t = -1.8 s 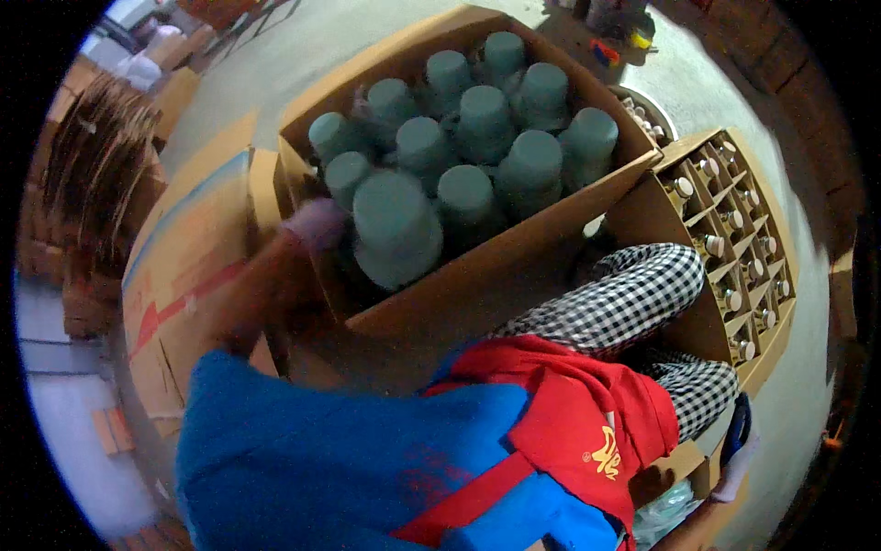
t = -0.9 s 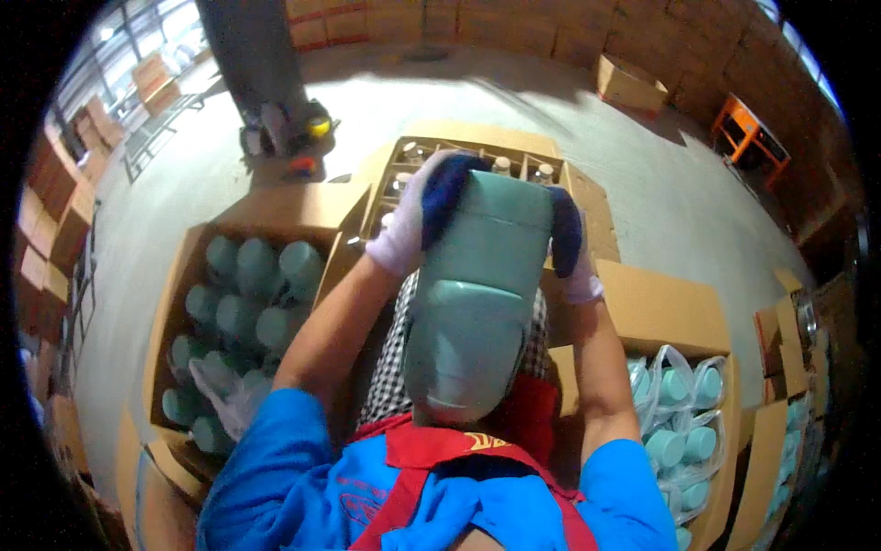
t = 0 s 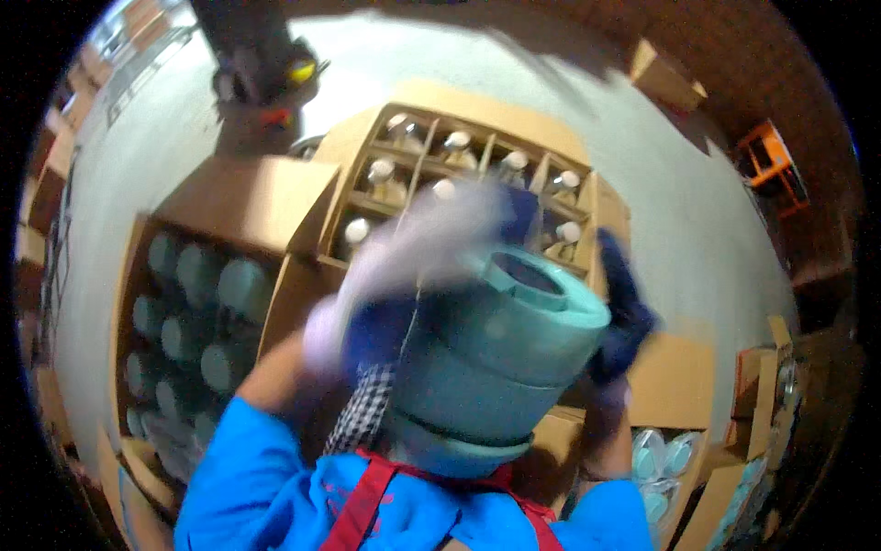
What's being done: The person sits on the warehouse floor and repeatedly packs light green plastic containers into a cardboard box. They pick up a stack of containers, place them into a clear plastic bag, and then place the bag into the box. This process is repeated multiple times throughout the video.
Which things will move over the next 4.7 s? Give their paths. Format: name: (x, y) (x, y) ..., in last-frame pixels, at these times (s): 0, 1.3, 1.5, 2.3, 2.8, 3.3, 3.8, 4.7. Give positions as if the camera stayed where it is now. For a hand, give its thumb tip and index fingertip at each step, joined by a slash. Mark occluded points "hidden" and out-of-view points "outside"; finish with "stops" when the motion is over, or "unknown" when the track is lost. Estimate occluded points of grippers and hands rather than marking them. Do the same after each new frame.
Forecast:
light green plastic thermos shell: (475, 386) (480, 382) (480, 382) (440, 388) (483, 358) (484, 399) (473, 405) (458, 407)
round green screw-on base cap: (516, 306) (549, 205) (581, 223) (581, 223) (584, 172) (532, 300) (523, 294) (500, 303)
silver glass vacuum liner: hidden (430, 252) (441, 229) (494, 300) (486, 311) hidden hidden hidden
left hand: (517, 282)/(543, 245) (427, 259)/(429, 234) (436, 210)/(446, 183) (471, 296)/(491, 261) (560, 156)/(569, 107) (484, 384)/(547, 292) (482, 360)/(514, 277) (460, 291)/(474, 230)
right hand: (621, 315)/(596, 238) (608, 209)/(576, 188) (597, 250)/(592, 238) (532, 298)/(545, 240) (594, 167)/(580, 151) (605, 244)/(532, 231) (535, 384)/(571, 287) (606, 283)/(564, 244)

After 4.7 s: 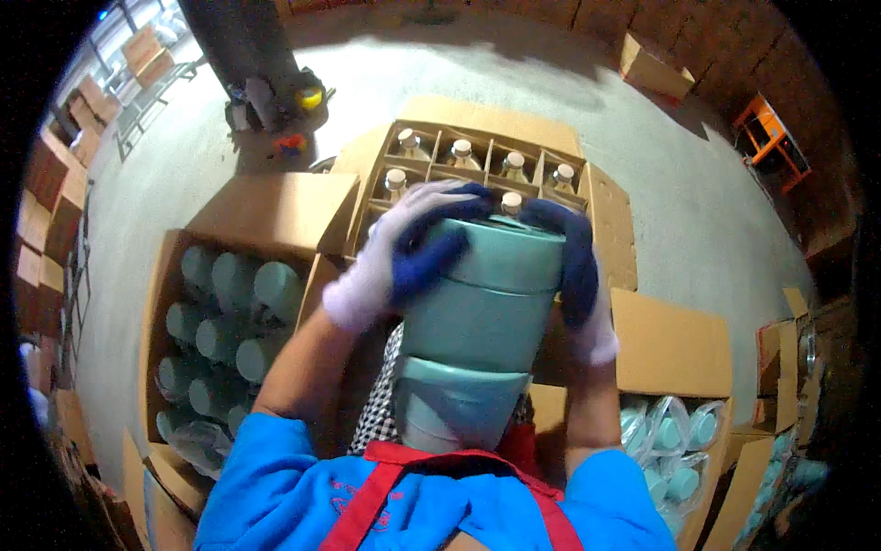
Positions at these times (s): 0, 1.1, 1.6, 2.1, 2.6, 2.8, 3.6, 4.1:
light green plastic thermos shell: (471, 344) (483, 347) (509, 474) (530, 487) (524, 508) (556, 446) (491, 371) (491, 371)
round green screw-on base cap: (496, 248) (526, 260) (606, 430) (609, 447) (586, 398) (574, 374) (531, 295) (531, 295)
clear plastic bag: (201, 446) (201, 446) (201, 446) (201, 446) (201, 446) (201, 446) (282, 270) (537, 159)
left hand: (463, 240)/(470, 196) (496, 226)/(510, 211) (572, 499)/(605, 456) (564, 542)/(588, 512) outside/(536, 549) (585, 500)/(603, 480) (247, 197)/(272, 190) (459, 157)/(472, 169)
right hand: (582, 227)/(545, 205) (582, 202)/(522, 206) (655, 420)/(631, 381) (647, 466)/(644, 434) (641, 490)/(615, 458) (702, 388)/(693, 350) (474, 109)/(412, 89) (545, 190)/(537, 180)

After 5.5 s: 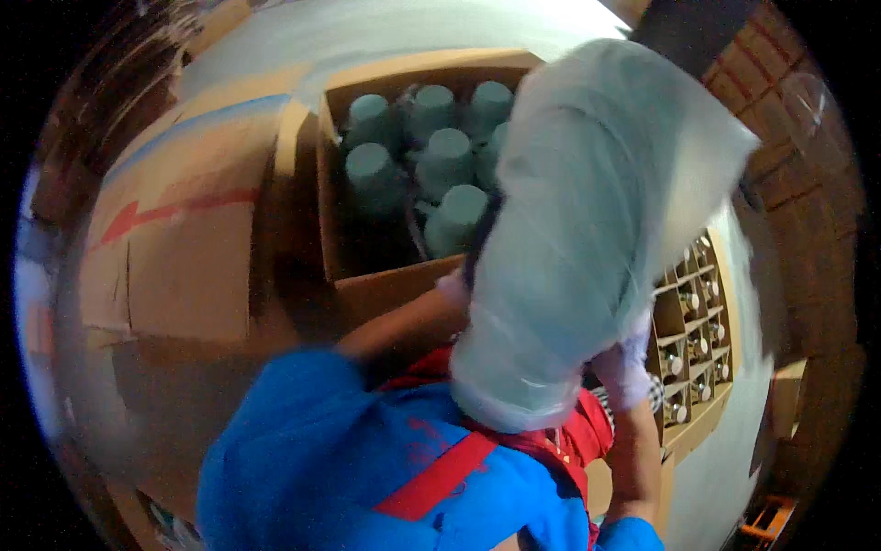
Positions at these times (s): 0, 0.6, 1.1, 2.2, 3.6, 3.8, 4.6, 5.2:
light green plastic thermos shell: (571, 248) (399, 235) (378, 226) (378, 226) (378, 226) hidden hidden hidden
light green plastic thermos shell: (374, 176) (374, 176) (372, 193) (669, 394) (705, 373) (715, 360) (710, 361) (665, 363)
round green screw-on base cap: hidden hidden hidden hidden (731, 375) (731, 363) (730, 338) (749, 356)
silver glass vacuum liner: (646, 264) (646, 264) (646, 264) (646, 264) (646, 264) (646, 264) (740, 276) (741, 341)
clear plastic bag: (592, 227) (405, 230) (398, 206) stops
clear plastic bag: hidden hidden hidden (729, 365) (537, 338) stops
left hand: (559, 264)/(572, 254) (382, 213)/(407, 190) (347, 152)/(351, 150) (699, 297)/(732, 281) (739, 357)/(760, 357) (743, 346)/(755, 347) (741, 273)/(759, 273) (739, 331)/(750, 339)
right hand: (616, 314)/(615, 289) (460, 252)/(449, 236) (568, 305)/(571, 281) (783, 377)/(780, 353) (738, 366)/(736, 355) (754, 374)/(750, 364) (726, 356)/(724, 348) (716, 376)/(734, 367)

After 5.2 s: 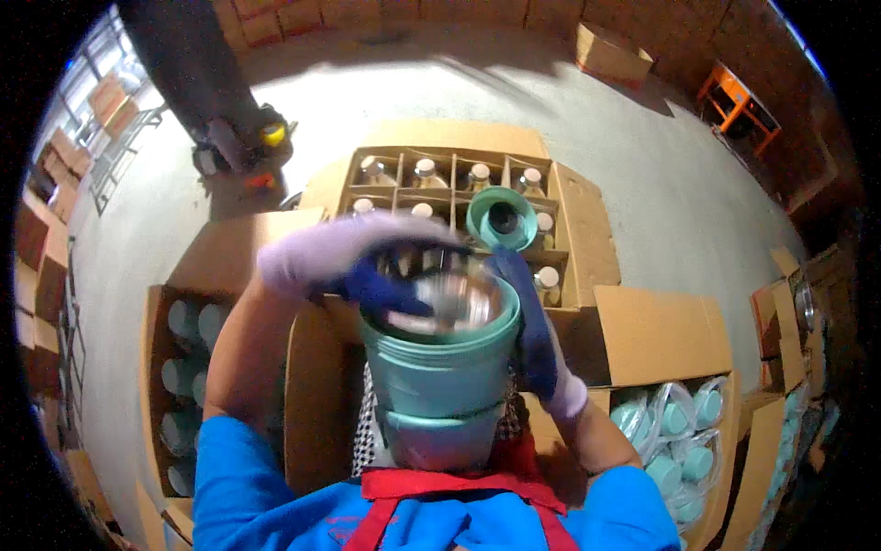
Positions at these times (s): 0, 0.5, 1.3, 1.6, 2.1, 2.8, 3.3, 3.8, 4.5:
light green plastic thermos shell: (440, 375) (454, 371) (454, 371) (464, 394) (445, 399) (454, 409) (458, 390) (432, 399) (450, 399)
round green screw-on base cap: (501, 219) (487, 169) (577, 177) (465, 279) (468, 282) (434, 338) (471, 319) (432, 336) (462, 330)
silver glass vacuum liner: (438, 292) (452, 310) (452, 310) hidden hidden hidden hidden hidden hidden
left hand: (422, 289)/(458, 242) (483, 176)/(491, 134) (467, 256)/(509, 178) (430, 345)/(475, 263) (420, 319)/(440, 277) (345, 296)/(403, 304) (445, 334)/(465, 276) (371, 334)/(399, 307) (447, 375)/(478, 332)
right hand: (493, 311)/(507, 247) (496, 167)/(486, 158) (552, 170)/(518, 151) (547, 215)/(506, 219) (553, 224)/(481, 256) (533, 316)/(497, 332) (489, 324)/(512, 263) (508, 282)/(478, 266) (535, 259)/(482, 269)

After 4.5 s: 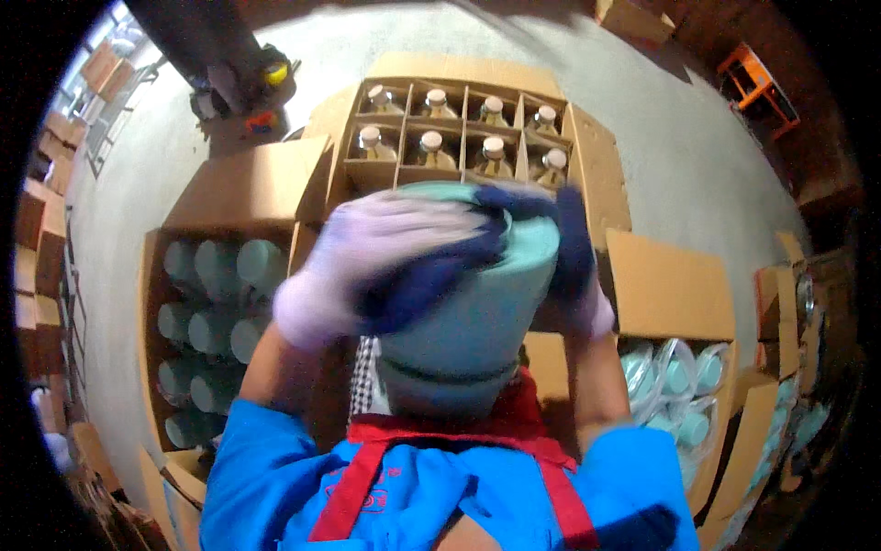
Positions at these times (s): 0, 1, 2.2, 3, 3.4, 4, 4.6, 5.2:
light green plastic thermos shell: (454, 331) (540, 414) (455, 288) (236, 380) (211, 464) (215, 456) (215, 456) hidden
light green plastic thermos shell: (187, 428) (187, 428) (187, 428) (187, 428) (187, 428) (203, 406) (105, 378) (459, 321)
round green screw-on base cap: (475, 241) (660, 398) (468, 213) hidden hidden hidden hidden hidden
clear plastic bag: (379, 393) (439, 275) (406, 192) (228, 370) (214, 463) (208, 454) (208, 454) hidden
clear plastic bag: hidden hidden hidden hidden hidden hidden (188, 376) (387, 45)
left hand: (459, 289)/(495, 240) (475, 338)/(447, 281) (345, 415)/(353, 398) (252, 424)/(252, 394) (206, 501)/(174, 486) (202, 432)/(202, 436) (125, 466)/(117, 451) (255, 65)/(308, 44)
right hand: (552, 178)/(495, 185) (682, 411)/(692, 405) (557, 351)/(538, 350) (280, 400)/(246, 391) (251, 423)/(239, 426) (315, 386)/(272, 374) (287, 361)/(263, 331) (546, 201)/(518, 174)

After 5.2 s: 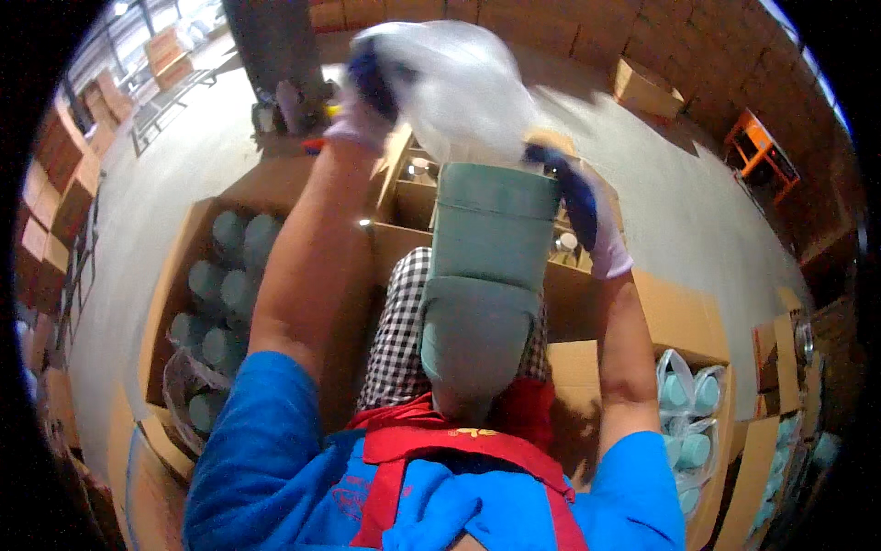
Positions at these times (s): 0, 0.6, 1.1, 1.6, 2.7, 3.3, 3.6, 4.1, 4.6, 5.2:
light green plastic thermos shell: (482, 296) (473, 296) (490, 304) (475, 306) (475, 306) (475, 306) (475, 306) (469, 342) (464, 341) (460, 336)
round green screw-on base cap: (498, 190) (496, 180) (508, 174) (538, 168) (552, 190) (604, 136) (495, 130) (515, 176) (512, 169) (498, 183)
silver glass vacuum liner: hidden hidden (481, 125) (471, 182) (509, 194) (503, 176) (503, 176) hidden hidden hidden
clear plastic bag: (454, 85) (385, 335) stops
left hand: (388, 66)/(421, 65) (458, 189)/(476, 160) (481, 158)/(493, 143) (470, 157)/(472, 145) (496, 204)/(521, 186) (493, 118)/(519, 96) (478, 167)/(505, 125) (510, 187)/(516, 165) (515, 167)/(495, 163) (478, 224)/(491, 169)
right hand: (554, 181)/(536, 170) (529, 178)/(504, 176) (531, 166)/(527, 150) (576, 161)/(553, 152) (538, 190)/(540, 170) (573, 116)/(554, 104) (588, 150)/(557, 144) (574, 163)/(516, 166) (559, 154)/(505, 164) (500, 239)/(538, 165)

